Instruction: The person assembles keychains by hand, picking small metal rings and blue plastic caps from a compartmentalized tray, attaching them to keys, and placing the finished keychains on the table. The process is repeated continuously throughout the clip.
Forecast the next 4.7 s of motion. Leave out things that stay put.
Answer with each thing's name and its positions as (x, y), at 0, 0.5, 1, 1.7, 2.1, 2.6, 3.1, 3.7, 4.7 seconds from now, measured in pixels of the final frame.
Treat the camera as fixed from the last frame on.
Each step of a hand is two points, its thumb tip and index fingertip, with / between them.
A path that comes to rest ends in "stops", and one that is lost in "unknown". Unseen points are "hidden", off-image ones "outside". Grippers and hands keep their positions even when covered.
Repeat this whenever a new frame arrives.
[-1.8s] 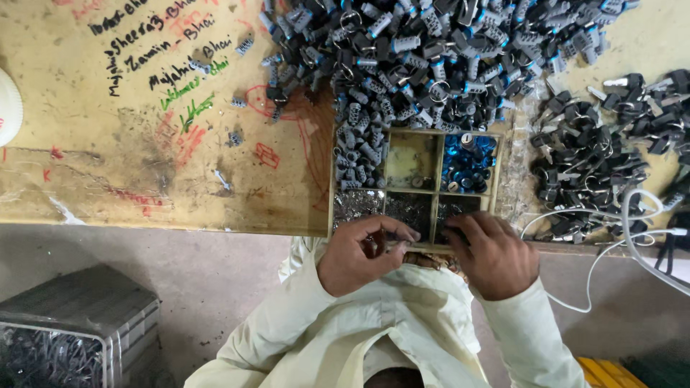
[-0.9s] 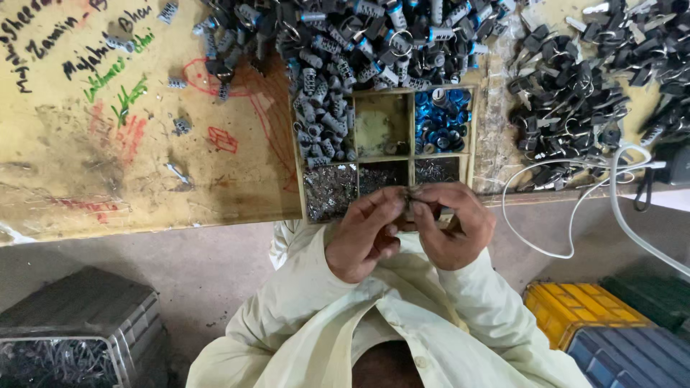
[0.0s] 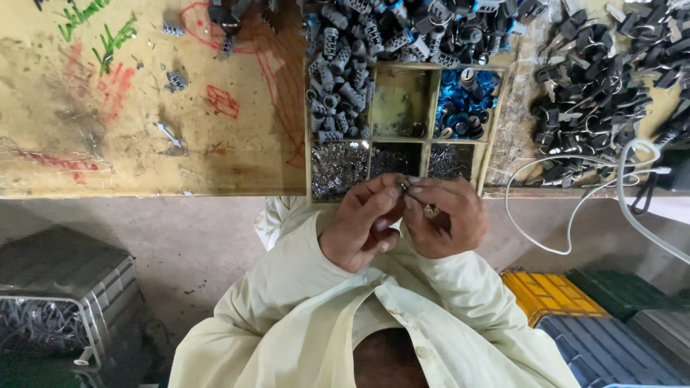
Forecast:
grey lock cylinder: hidden hidden (397, 188) (403, 212) (392, 205) (393, 208) (390, 202) (412, 226) (433, 210)
small metal shutter with spring: (404, 185) (355, 226) (375, 204) (393, 211) hidden hidden hidden hidden hidden
left hand: (390, 190)/(400, 194) (347, 236)/(352, 222) (367, 213)/(366, 201) (388, 222)/(380, 209) (384, 220)/(368, 204) (379, 222)/(369, 208) (381, 213)/(368, 203) (396, 233)/(409, 209) (416, 225)/(424, 203)
right hand: (411, 190)/(423, 190) (364, 235)/(366, 219) (412, 188)/(417, 170) (407, 216)/(401, 196) (406, 209)/(396, 194) (403, 206)/(398, 192) (413, 210)/(398, 191) (424, 234)/(427, 232) (467, 133)/(478, 128)

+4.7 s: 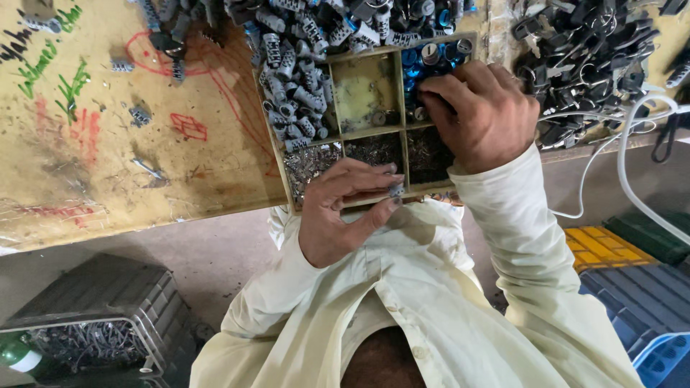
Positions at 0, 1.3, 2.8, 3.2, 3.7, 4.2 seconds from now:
grey lock cylinder: (396, 191) (405, 219) (499, 113) (496, 97) stops
blue lock cap: hidden (409, 225) (502, 124) (486, 100) stops
black-headed keys on a ring: hidden hidden (505, 146) (472, 108) stops
small metal shutter with spring: hidden hidden hidden hidden (323, 212) (332, 184)
left hand: (389, 208)/(393, 183) (392, 242)/(401, 218) (336, 204)/(328, 182) (316, 187)/(310, 179) (316, 222)/(308, 212) (324, 198)/(325, 188)
right hand: (431, 96)/(438, 90) (410, 231)/(413, 217) (502, 149)/(507, 134) (360, 180)/(358, 168) (376, 180)/(387, 171) (369, 174)/(366, 167)

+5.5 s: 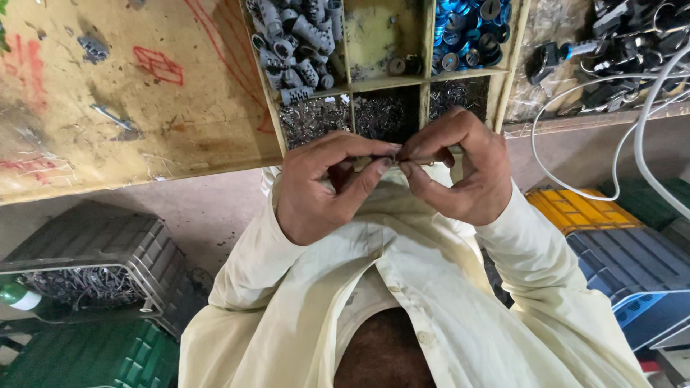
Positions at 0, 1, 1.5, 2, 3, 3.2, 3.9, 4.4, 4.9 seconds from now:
small metal shutter with spring: (395, 158) (389, 169) (392, 178) (407, 167) (404, 151) (395, 156) (426, 147) (409, 157) (335, 177)
left hand: (380, 170)/(388, 148) (379, 185)/(380, 166) (382, 184)/(392, 176) (402, 177)/(414, 171) (396, 159)/(401, 148) (392, 160)/(395, 149) (411, 157)/(424, 154) (403, 167)/(409, 149) (327, 179)/(334, 171)
right hand: (408, 169)/(429, 150) (412, 151)/(432, 134) (455, 134)/(455, 127) (454, 136)/(459, 128) (436, 125)/(440, 113) (455, 121)/(464, 121) (438, 150)/(450, 149) (416, 161)/(432, 158) (362, 198)/(347, 159)

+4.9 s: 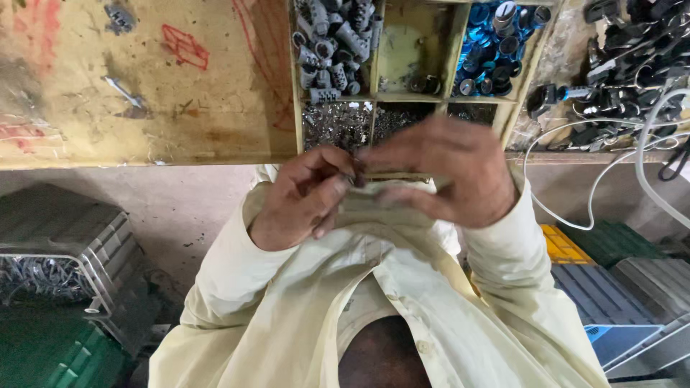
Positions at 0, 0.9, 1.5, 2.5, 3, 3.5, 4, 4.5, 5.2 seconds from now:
grey lock cylinder: hidden (410, 183) (392, 178) (417, 167) (416, 165) (424, 171) (417, 174) (435, 200) (449, 152)
blue lock cap: hidden hidden hidden hidden (469, 90) (433, 168) (423, 177) (441, 204) (448, 160)
small metal shutter with spring: (350, 180) (400, 180) hidden hidden hidden hidden hidden hidden hidden
left hand: (343, 180)/(349, 174) (392, 191)/(384, 178) (394, 197)/(371, 175) (407, 187)/(416, 155) (405, 181)/(418, 153) (408, 188)/(424, 161) (407, 187)/(420, 157) (428, 215)/(442, 188) (401, 205)/(408, 187)
right hand: (378, 201)/(373, 161) (416, 181)/(420, 162) (418, 180)/(405, 164) (493, 69)/(510, 62) (479, 106)/(488, 89) (433, 172)/(451, 179) (436, 186)/(442, 176) (490, 153)/(505, 142) (444, 202)/(465, 194)

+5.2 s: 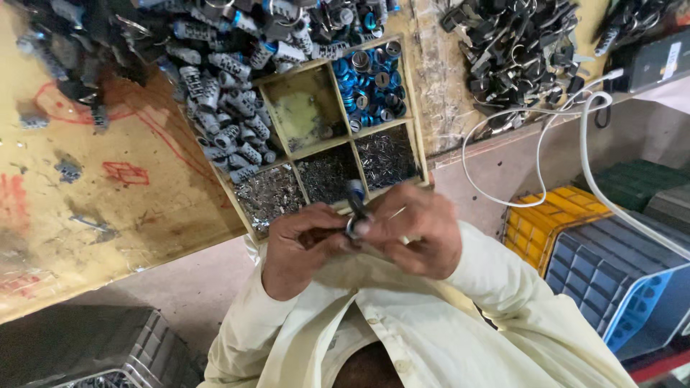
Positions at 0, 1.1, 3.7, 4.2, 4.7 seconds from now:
small metal shutter with spring: hidden hidden (291, 223) (308, 223) (323, 216)
left hand: (345, 246)/(348, 226) (287, 226)/(278, 219) (292, 228)/(283, 214) (303, 234)/(299, 220) (311, 231)/(308, 216)
right hand: (371, 233)/(377, 224) (336, 182)/(319, 170) outside (332, 199)/(333, 186) (341, 216)/(340, 197)

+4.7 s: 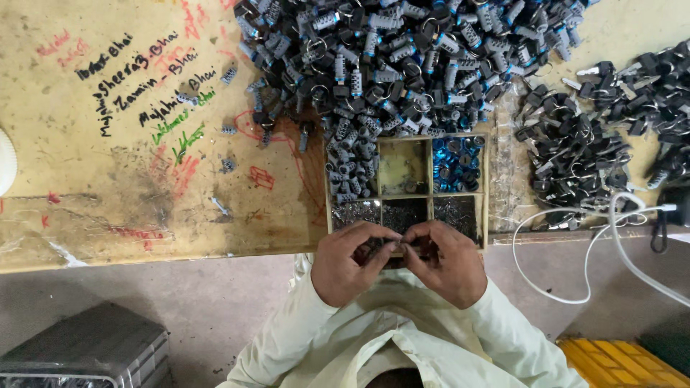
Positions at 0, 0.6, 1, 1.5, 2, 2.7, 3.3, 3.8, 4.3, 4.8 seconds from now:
small metal shutter with spring: (399, 242) (405, 245) (405, 245) (399, 250) (398, 253) (412, 258) (402, 252) (377, 270) (352, 245) (356, 243)
left hand: (392, 248)/(393, 235) (394, 247)/(399, 237) (392, 248)/(398, 240) (394, 259)/(398, 243) (393, 259)/(396, 251) (402, 265)/(410, 261) (392, 257)/(404, 254) (374, 282)/(376, 270) (350, 252)/(349, 242) (352, 249)/(349, 238)
right hand: (408, 251)/(412, 235) (417, 246)/(413, 245) (417, 246)/(414, 246) (407, 259)/(411, 251) (432, 227)/(438, 223) (422, 265)/(433, 255) (405, 260)/(419, 257) (392, 283)/(385, 269) (370, 182)/(369, 173) (366, 197)/(369, 189)

